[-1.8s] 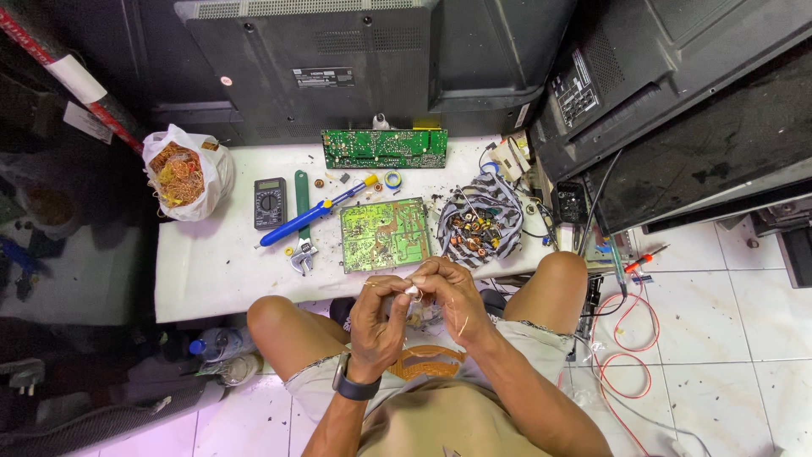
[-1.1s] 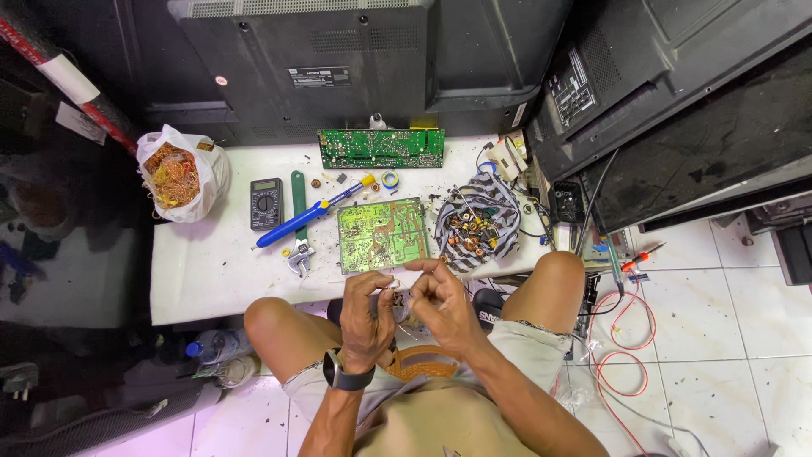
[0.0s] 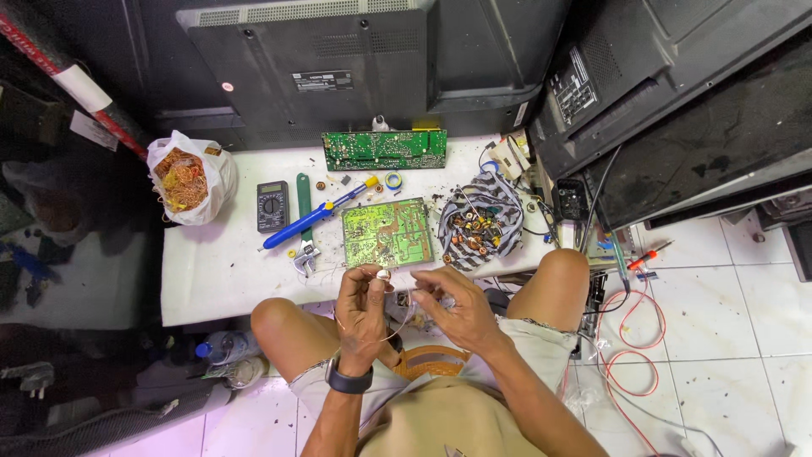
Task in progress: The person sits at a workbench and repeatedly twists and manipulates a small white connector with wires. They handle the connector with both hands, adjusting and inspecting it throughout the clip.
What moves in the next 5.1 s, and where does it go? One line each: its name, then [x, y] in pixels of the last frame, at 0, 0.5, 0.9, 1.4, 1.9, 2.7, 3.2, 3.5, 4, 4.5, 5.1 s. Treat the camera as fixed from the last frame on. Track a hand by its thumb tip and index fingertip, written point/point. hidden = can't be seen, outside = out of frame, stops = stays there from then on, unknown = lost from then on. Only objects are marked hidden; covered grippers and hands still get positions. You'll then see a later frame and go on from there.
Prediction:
small white connector with copper wire: [383, 275] [396, 287] [401, 286] [396, 283] [362, 272] [377, 276] [356, 271] [366, 293] [390, 295] [393, 286] [418, 260]
left hand: [376, 280]/[378, 272] [385, 288]/[394, 282] [394, 286]/[394, 281] [391, 285]/[388, 276] [357, 275]/[358, 267] [370, 280]/[373, 271] [347, 278]/[351, 264] [356, 295]/[374, 282] [385, 292]/[378, 287] [393, 295]/[385, 268] [415, 303]/[424, 292]
right hand: [413, 296]/[410, 276] [413, 268]/[417, 266] [409, 274]/[408, 280] [404, 292]/[403, 263] [410, 305]/[401, 300] [426, 317]/[437, 325] [537, 268]/[536, 276] [487, 274]/[488, 279] [497, 273]/[493, 267] [400, 299]/[385, 275] [421, 266]/[410, 255]

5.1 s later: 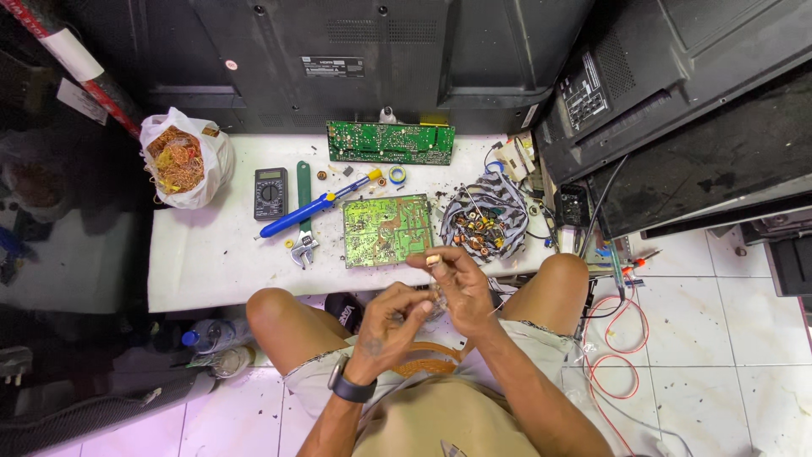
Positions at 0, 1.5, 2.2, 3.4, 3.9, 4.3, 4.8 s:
small white connector with copper wire: [433, 260] [357, 283] [408, 360] [391, 307] [397, 326] [363, 294] [342, 295]
left hand: [427, 304]/[436, 293] [356, 288]/[359, 277] [409, 363]/[416, 358] [388, 315]/[391, 294] [395, 324]/[392, 333] [359, 293]/[363, 299] [338, 295]/[344, 299]
right hand: [436, 267]/[424, 255] [431, 312]/[413, 296] [527, 289]/[517, 294] [438, 312]/[432, 323] [486, 290]/[485, 300] [453, 252]/[453, 237] [448, 251]/[470, 222]

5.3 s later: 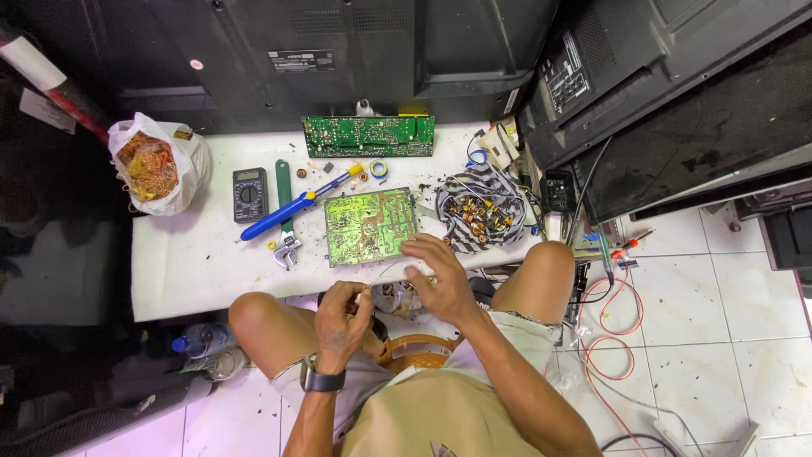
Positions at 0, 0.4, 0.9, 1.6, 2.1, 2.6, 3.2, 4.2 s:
small white connector with copper wire: [367, 291] [377, 290] [391, 292] [381, 282] [381, 285] [395, 294] [399, 293] [389, 289]
left hand: [365, 290]/[369, 293] [376, 291]/[379, 289] [391, 291]/[396, 293] [378, 279]/[383, 282] [378, 282]/[382, 285] [402, 297]/[397, 281] [396, 289]/[400, 293] [394, 282]/[398, 288]
right hand: [410, 266]/[400, 251] [403, 288]/[401, 288] [412, 280]/[404, 283] [418, 281]/[428, 239] [432, 266]/[424, 263] [413, 287]/[407, 286] [415, 287]/[411, 286] [410, 296]/[408, 297]

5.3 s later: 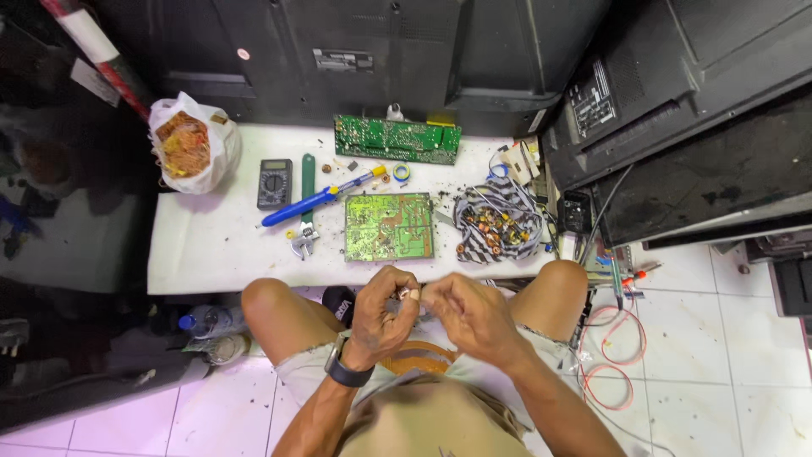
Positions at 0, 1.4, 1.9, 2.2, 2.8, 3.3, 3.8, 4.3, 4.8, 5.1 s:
small white connector with copper wire: [406, 293] [419, 293] [418, 292] [410, 283] [407, 279] [393, 275] [357, 274] [360, 272] [407, 273] [411, 278]
left hand: [412, 288]/[416, 293] [426, 289]/[427, 294] [427, 286]/[429, 292] [415, 277]/[419, 283] [413, 271]/[417, 276] [399, 270]/[400, 272] [359, 272]/[360, 266] [363, 275]/[362, 260] [405, 284]/[402, 255] [413, 288]/[410, 264]
right hand: [431, 295]/[433, 301] [447, 282]/[444, 280] [442, 275]/[438, 275] [435, 284]/[429, 286] [427, 281]/[426, 282] [439, 250]/[438, 255] [413, 113]/[413, 122] [411, 169]/[418, 165] [418, 276]/[413, 260] [422, 284]/[417, 265]

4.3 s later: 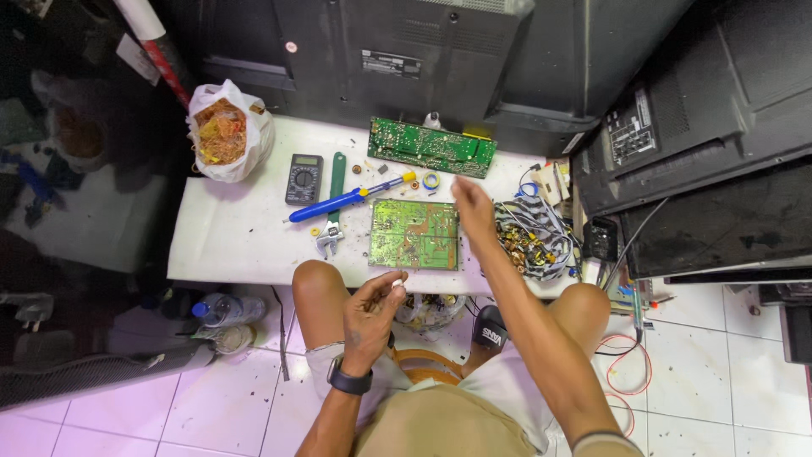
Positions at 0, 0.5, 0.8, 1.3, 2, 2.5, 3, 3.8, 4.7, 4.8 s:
small white connector with copper wire: [397, 284] [451, 292] [455, 297] [452, 294] [458, 303] [456, 306] [458, 306] [463, 308] [463, 304] [462, 302]
left hand: [401, 287]/[399, 272] [446, 302]/[445, 273] [453, 307]/[452, 282] [452, 304]/[447, 282] [454, 312]/[449, 292] [456, 315]/[446, 291] [455, 309]/[452, 292] [457, 318]/[454, 305] [456, 310]/[459, 292] [452, 302]/[457, 289]
right hand: [452, 184]/[456, 180] [464, 297]/[461, 281] [468, 305]/[466, 286] [467, 312]/[465, 303] [474, 308]/[471, 292] [471, 311]/[468, 296] [468, 310]/[467, 306] [473, 325]/[476, 321] [481, 297]/[474, 306] [480, 299]/[472, 304]

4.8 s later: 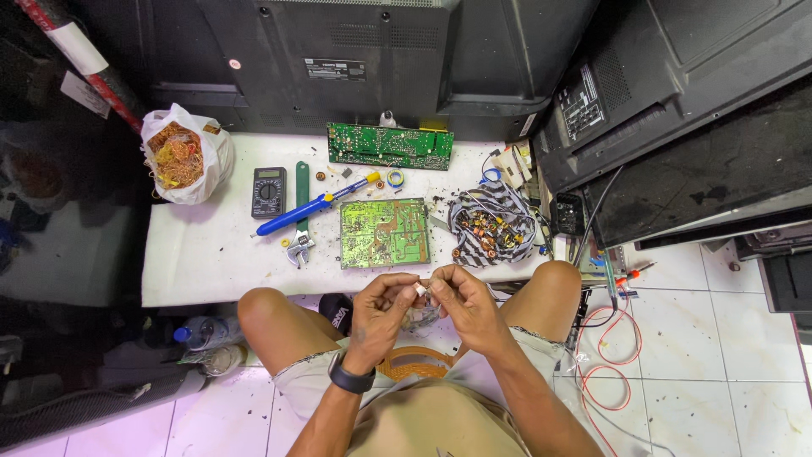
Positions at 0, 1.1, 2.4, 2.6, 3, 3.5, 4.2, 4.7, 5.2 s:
left hand: [410, 289]/[414, 276] [426, 308]/[414, 288] [412, 303]/[416, 278] [417, 305]/[416, 277] [419, 301]/[416, 276] [410, 297]/[404, 271] [417, 294]/[428, 279] [406, 289]/[413, 270] [414, 300]/[420, 279]
right hand: [436, 283]/[432, 289] [432, 297]/[429, 300] [432, 298]/[423, 286] [432, 296]/[426, 288] [433, 292]/[432, 288] [427, 295]/[423, 295] [439, 298]/[436, 299] [425, 316]/[423, 314] [420, 302]/[419, 300]

